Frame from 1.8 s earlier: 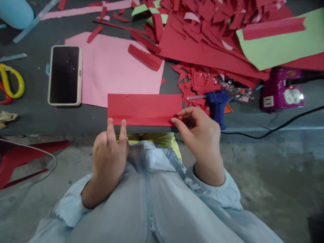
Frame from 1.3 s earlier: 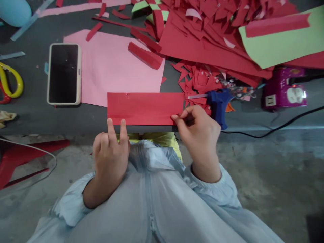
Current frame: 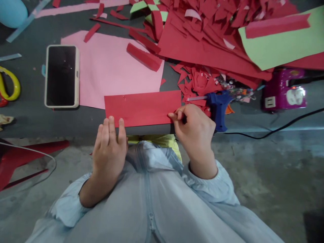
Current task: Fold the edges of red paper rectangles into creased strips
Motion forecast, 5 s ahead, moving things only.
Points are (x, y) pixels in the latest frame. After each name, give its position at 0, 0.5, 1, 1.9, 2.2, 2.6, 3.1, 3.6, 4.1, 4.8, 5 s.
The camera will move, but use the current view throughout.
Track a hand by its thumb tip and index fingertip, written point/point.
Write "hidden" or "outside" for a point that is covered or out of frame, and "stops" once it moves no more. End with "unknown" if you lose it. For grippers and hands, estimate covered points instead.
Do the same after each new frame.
left hand: (124, 138)/(125, 119) (123, 138)/(130, 120) (129, 138)/(135, 120) (145, 137)/(152, 122) (149, 133)/(166, 118) (151, 134)/(166, 120) (149, 133)/(169, 118) (148, 133)/(168, 119) (149, 134)/(166, 120) (119, 139)/(120, 121) (119, 139)/(119, 123)
right hand: (170, 113)/(177, 121) (170, 112)/(177, 120) (172, 113)/(174, 118) (170, 112)/(168, 113) (170, 111)/(169, 113) (184, 130)/(177, 120) (184, 134)/(177, 122) (187, 135)/(182, 122) (175, 131)/(169, 116) (173, 134)/(170, 119) (173, 134)/(170, 119)

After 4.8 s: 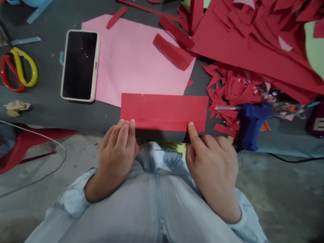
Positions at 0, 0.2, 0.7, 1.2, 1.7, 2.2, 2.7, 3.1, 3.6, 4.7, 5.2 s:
left hand: (131, 139)/(135, 121) (131, 139)/(133, 122) (126, 121)/(129, 106) (130, 113)/(140, 91) (151, 113)/(165, 91) (177, 113)/(190, 92) (196, 112)/(211, 97) (161, 128)/(166, 116) (149, 140)/(154, 125) (153, 142)/(154, 124) (163, 144)/(175, 131)
right hand: (191, 142)/(189, 125) (190, 142)/(190, 125) (188, 141)/(190, 125) (190, 140)/(189, 123) (190, 139)/(189, 122) (190, 136)/(188, 121) (188, 139)/(184, 123) (188, 137)/(186, 119) (161, 140)/(158, 123) (197, 144)/(199, 125) (178, 145)/(170, 129)

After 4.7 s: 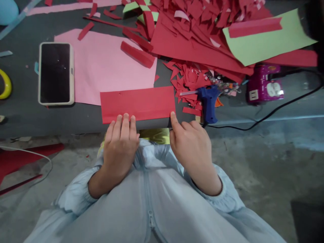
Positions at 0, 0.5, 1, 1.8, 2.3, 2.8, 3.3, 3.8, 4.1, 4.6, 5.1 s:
left hand: (136, 134)/(134, 118) (146, 135)/(152, 119) (148, 133)/(151, 119) (169, 132)/(169, 119) (138, 133)/(138, 124) (117, 139)/(120, 120) (113, 140)/(115, 121) (113, 141)/(113, 123) (115, 141)/(113, 124) (106, 123)/(107, 120) (107, 123)/(112, 117)
right hand: (173, 129)/(173, 113) (159, 134)/(150, 121) (172, 132)/(165, 118) (181, 132)/(178, 119) (182, 132)/(178, 119) (182, 133)/(178, 120) (182, 129)/(178, 119) (139, 118)/(139, 110) (137, 119)/(140, 110) (138, 119)/(140, 110) (131, 124)/(119, 114)

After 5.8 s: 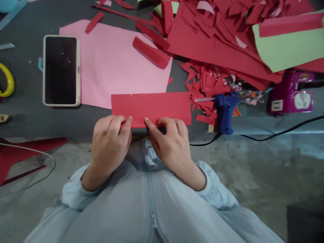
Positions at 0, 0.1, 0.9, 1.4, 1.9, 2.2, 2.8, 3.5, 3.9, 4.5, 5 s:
left hand: (128, 129)/(132, 119) (134, 132)/(140, 121) (128, 142)/(133, 134) (128, 142)/(132, 134) (129, 141)/(132, 132) (129, 141)/(132, 133) (129, 141)/(132, 132) (139, 136)/(144, 123) (146, 138)/(149, 124) (151, 137)/(156, 125) (152, 138)/(160, 124)
right hand: (153, 132)/(145, 120) (152, 131)/(145, 120) (120, 113)/(118, 98) (124, 114)/(119, 96) (129, 115)/(128, 97) (133, 114)/(132, 96) (139, 115)/(138, 96) (150, 113)/(151, 94) (154, 113)/(154, 94) (160, 113)/(160, 94) (167, 112)/(167, 94)

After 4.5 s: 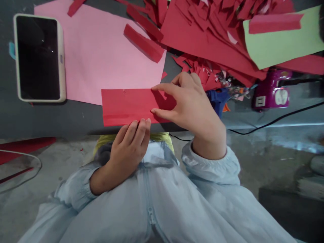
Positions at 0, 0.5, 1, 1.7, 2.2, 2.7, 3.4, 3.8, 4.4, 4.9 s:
left hand: (145, 134)/(150, 123) (145, 135)/(154, 121) (144, 135)/(153, 121) (144, 134)/(152, 121) (144, 134)/(152, 120) (144, 134)/(151, 120) (144, 135)/(152, 121) (144, 137)/(151, 122) (142, 137)/(149, 122) (134, 137)/(141, 121)
right hand: (154, 110)/(153, 89) (160, 109)/(160, 89) (170, 105)/(171, 91) (181, 105)/(182, 89) (183, 104)/(182, 90) (184, 104)/(182, 88) (180, 103)/(180, 88) (174, 112)/(173, 97) (171, 120)/(177, 115) (174, 117)/(176, 114)

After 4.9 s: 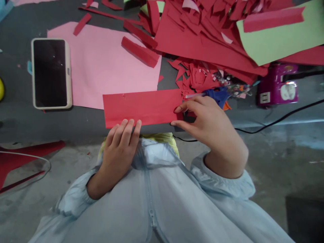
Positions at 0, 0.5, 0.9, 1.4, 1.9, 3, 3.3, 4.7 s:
left hand: (135, 138)/(141, 122) (138, 138)/(146, 125) (140, 139)/(146, 124) (124, 142)/(123, 126) (115, 143)/(111, 128) (115, 145)/(111, 129) (113, 146)/(110, 129) (130, 146)/(128, 131)
right hand: (173, 118)/(175, 115) (153, 139)/(147, 124) (179, 134)/(176, 120) (184, 133)/(182, 120) (171, 122)/(169, 120) (134, 121)/(132, 121) (135, 122)/(129, 123) (135, 128)/(127, 125)

